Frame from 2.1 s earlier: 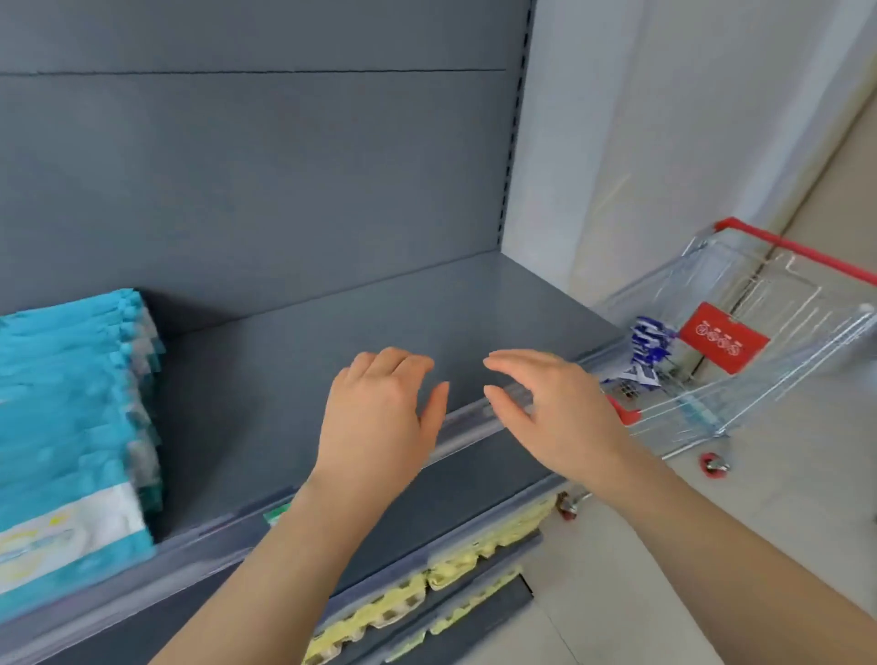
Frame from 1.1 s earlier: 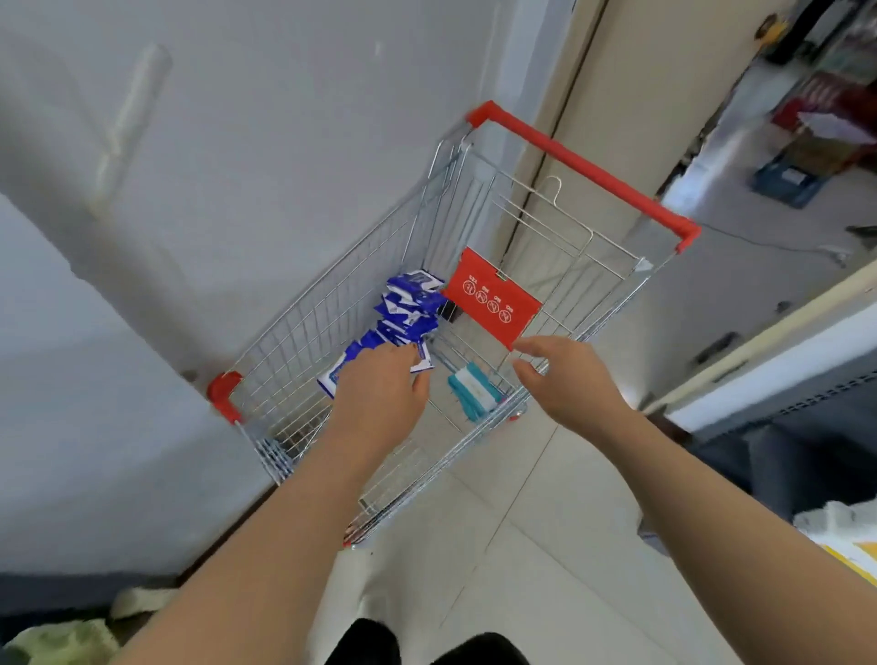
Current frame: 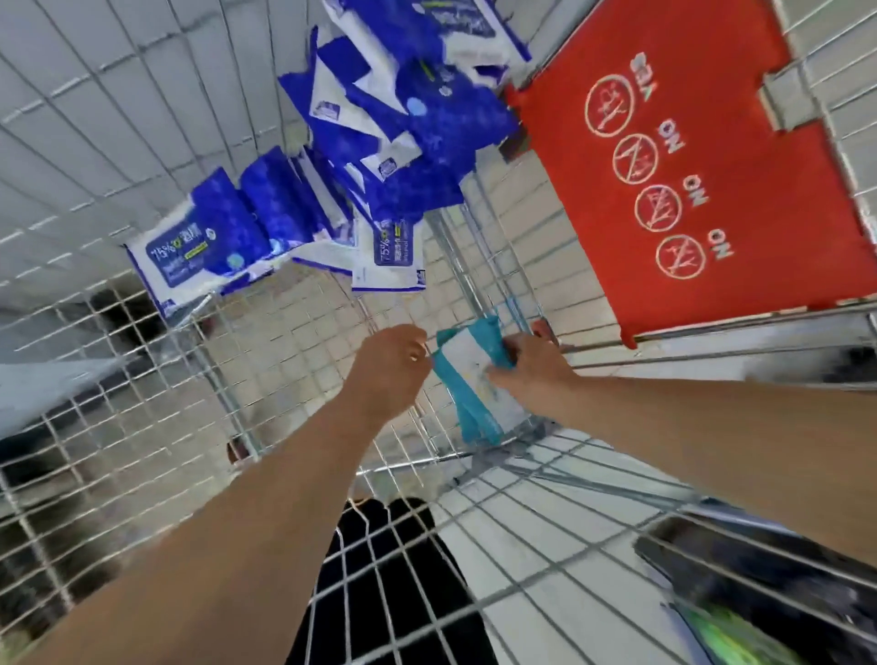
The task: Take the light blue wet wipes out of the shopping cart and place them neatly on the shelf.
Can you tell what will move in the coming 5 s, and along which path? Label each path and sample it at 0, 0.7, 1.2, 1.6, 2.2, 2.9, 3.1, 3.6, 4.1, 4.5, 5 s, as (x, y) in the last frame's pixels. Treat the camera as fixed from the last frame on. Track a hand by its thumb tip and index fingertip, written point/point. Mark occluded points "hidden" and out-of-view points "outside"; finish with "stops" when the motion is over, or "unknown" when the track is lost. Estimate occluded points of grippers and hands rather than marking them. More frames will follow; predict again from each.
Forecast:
light blue wet wipes pack: (482, 377) (448, 349) (382, 248) hidden hidden hidden hidden hidden hidden hidden hidden
light blue wet wipes pack: (466, 411) (393, 379) (106, 315) hidden hidden hidden hidden hidden hidden hidden hidden
left hand: (430, 358)/(425, 341) (373, 358)/(380, 342) (86, 348)/(34, 301) unknown
right hand: (487, 371)/(493, 362) (458, 344)/(446, 333) (409, 265)/(362, 220) unknown

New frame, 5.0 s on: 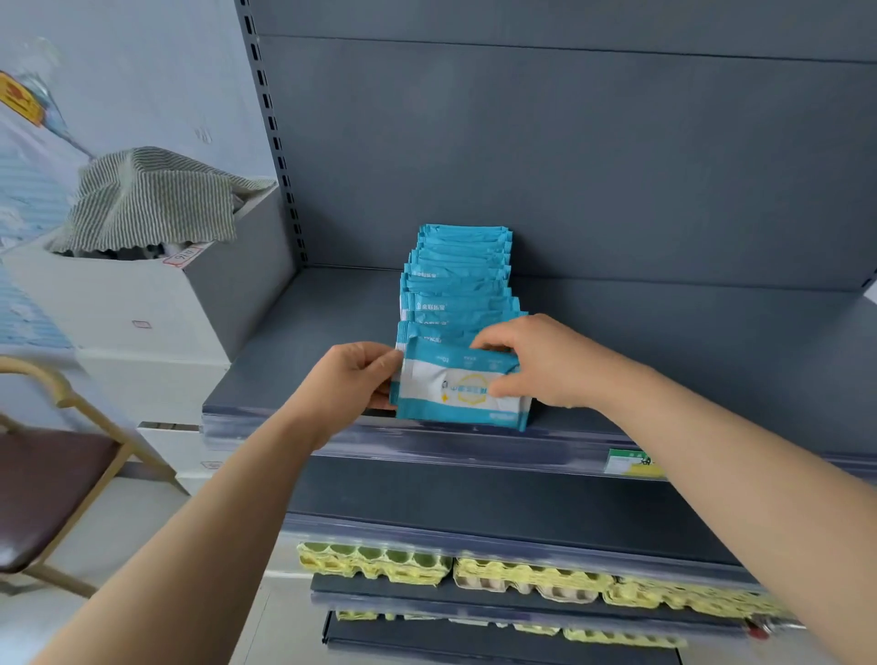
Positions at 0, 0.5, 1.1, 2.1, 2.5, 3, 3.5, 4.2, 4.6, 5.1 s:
light blue wet wipes pack: (460, 385) (460, 384) (496, 351) (459, 388) stops
left hand: (403, 352)/(418, 367) (413, 372)/(412, 386) (447, 389)/(417, 374) (438, 411)/(405, 362) (433, 408)/(423, 395) (433, 367)/(400, 348) (412, 312)/(403, 308) (414, 247)/(399, 261) (414, 244)/(439, 264) (432, 237)/(412, 240)
right hand: (490, 387)/(465, 360) (481, 375)/(477, 354) (484, 383)/(513, 341) (477, 395)/(490, 387) (479, 405)/(488, 384) (490, 347)/(520, 326) (510, 309)/(506, 304) (512, 258)/(530, 263) (501, 234)/(505, 249) (509, 251)/(518, 244)

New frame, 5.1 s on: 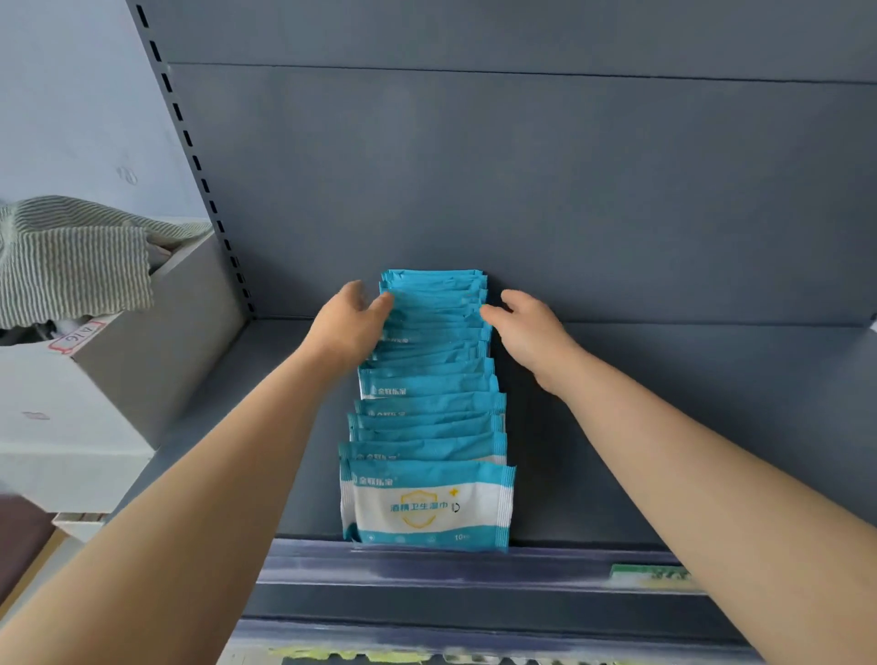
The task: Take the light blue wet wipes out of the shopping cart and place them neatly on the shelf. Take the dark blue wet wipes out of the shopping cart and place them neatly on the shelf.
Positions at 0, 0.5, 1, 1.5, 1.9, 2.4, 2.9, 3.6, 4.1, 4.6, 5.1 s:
left hand: (390, 293)/(369, 293) (807, 540)/(756, 512) outside outside outside outside outside outside outside outside outside
right hand: (481, 305)/(492, 292) outside outside outside outside outside outside outside outside outside outside

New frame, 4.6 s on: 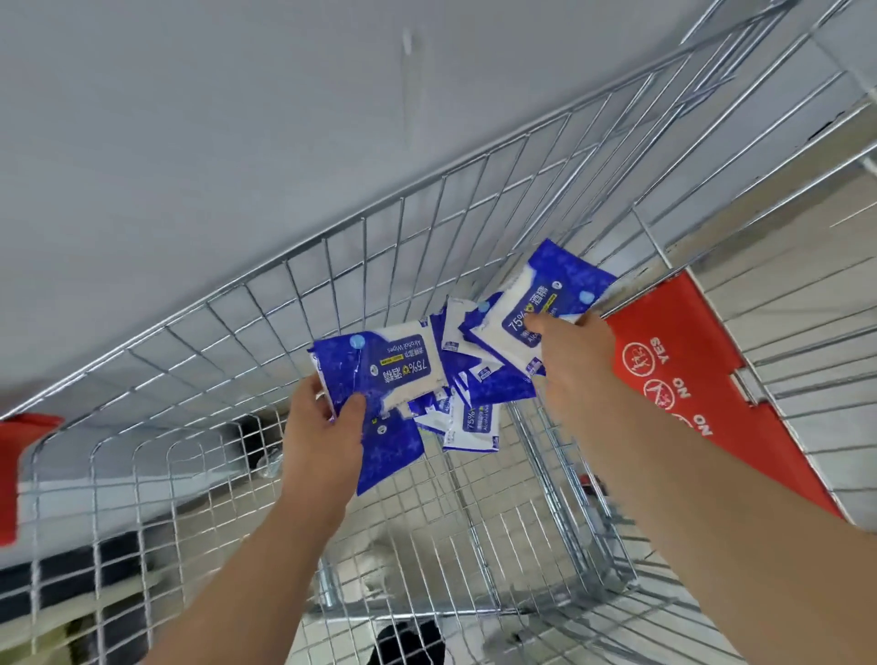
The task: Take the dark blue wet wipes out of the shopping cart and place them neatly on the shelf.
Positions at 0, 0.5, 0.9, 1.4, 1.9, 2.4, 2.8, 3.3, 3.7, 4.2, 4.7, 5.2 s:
bunch of dark blue wet wipes packs: (539, 310) (636, 494) hidden hidden hidden hidden hidden hidden hidden hidden hidden hidden
right hand: (519, 320)/(540, 314) (695, 632)/(744, 591) unknown

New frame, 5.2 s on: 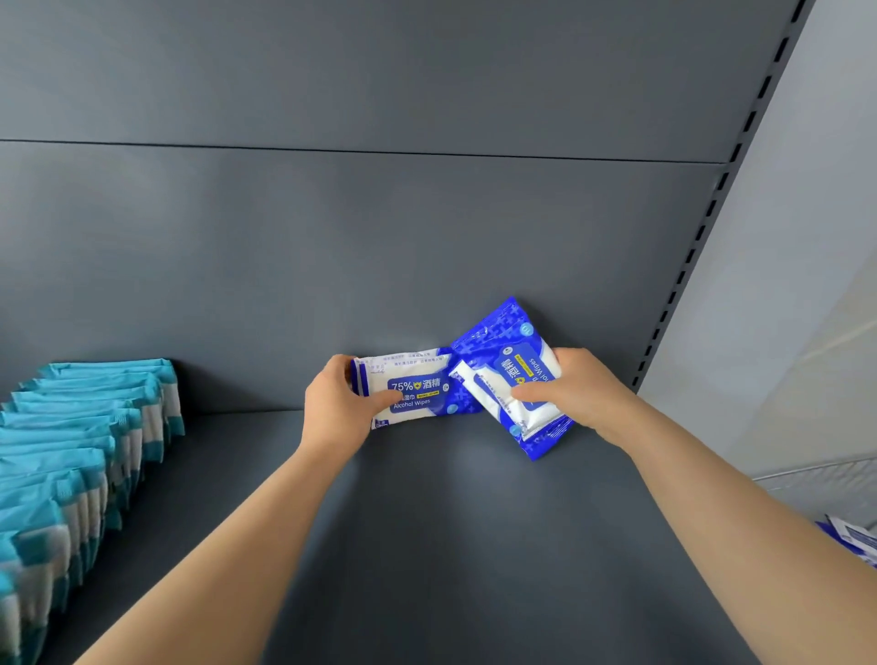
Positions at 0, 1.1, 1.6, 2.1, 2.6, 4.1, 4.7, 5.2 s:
bunch of dark blue wet wipes packs: (411, 385) (401, 415) (406, 404) (406, 404) (403, 411) (424, 360) stops
bunch of dark blue wet wipes packs: (511, 377) (510, 399) (486, 409) (457, 447) (442, 440) (423, 405) (419, 404) (429, 393)
left hand: (397, 391)/(370, 372) (384, 384)/(352, 362) (381, 441)/(389, 427) (394, 470)/(370, 437) (405, 448)/(375, 421) (401, 427)/(383, 392) (376, 400)/(363, 397) (461, 419)/(442, 393)
right hand: (511, 394)/(514, 378) (513, 410)/(508, 393) (523, 392)/(509, 387) (488, 457)/(508, 410) (450, 447)/(500, 468) (447, 419)/(467, 381) (444, 406)/(472, 382) (541, 423)/(556, 371)

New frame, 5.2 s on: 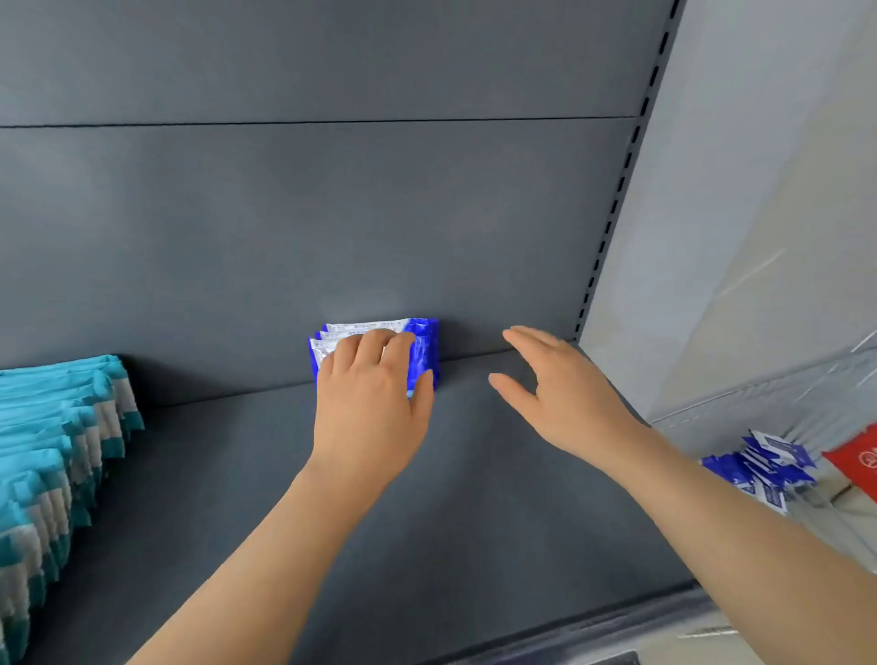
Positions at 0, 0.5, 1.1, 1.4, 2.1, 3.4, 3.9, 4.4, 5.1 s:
bunch of dark blue wet wipes packs: hidden hidden (785, 445) (785, 445) (785, 449) (756, 456) (755, 452) (829, 428) outside
bunch of dark blue wet wipes packs: hidden hidden hidden hidden (792, 441) (800, 456) (802, 451) (874, 409) outside
left hand: (420, 374)/(401, 354) outside/(843, 437) outside (827, 409)/(815, 411) (768, 448)/(762, 450) (735, 453)/(731, 449) (739, 451)/(734, 444) (799, 427)/(792, 419) (821, 525)/(778, 507)
right hand: (493, 370)/(504, 323) outside outside outside (807, 458)/(789, 452) (798, 457)/(802, 455) (800, 455)/(799, 452) (872, 413)/(874, 410) outside

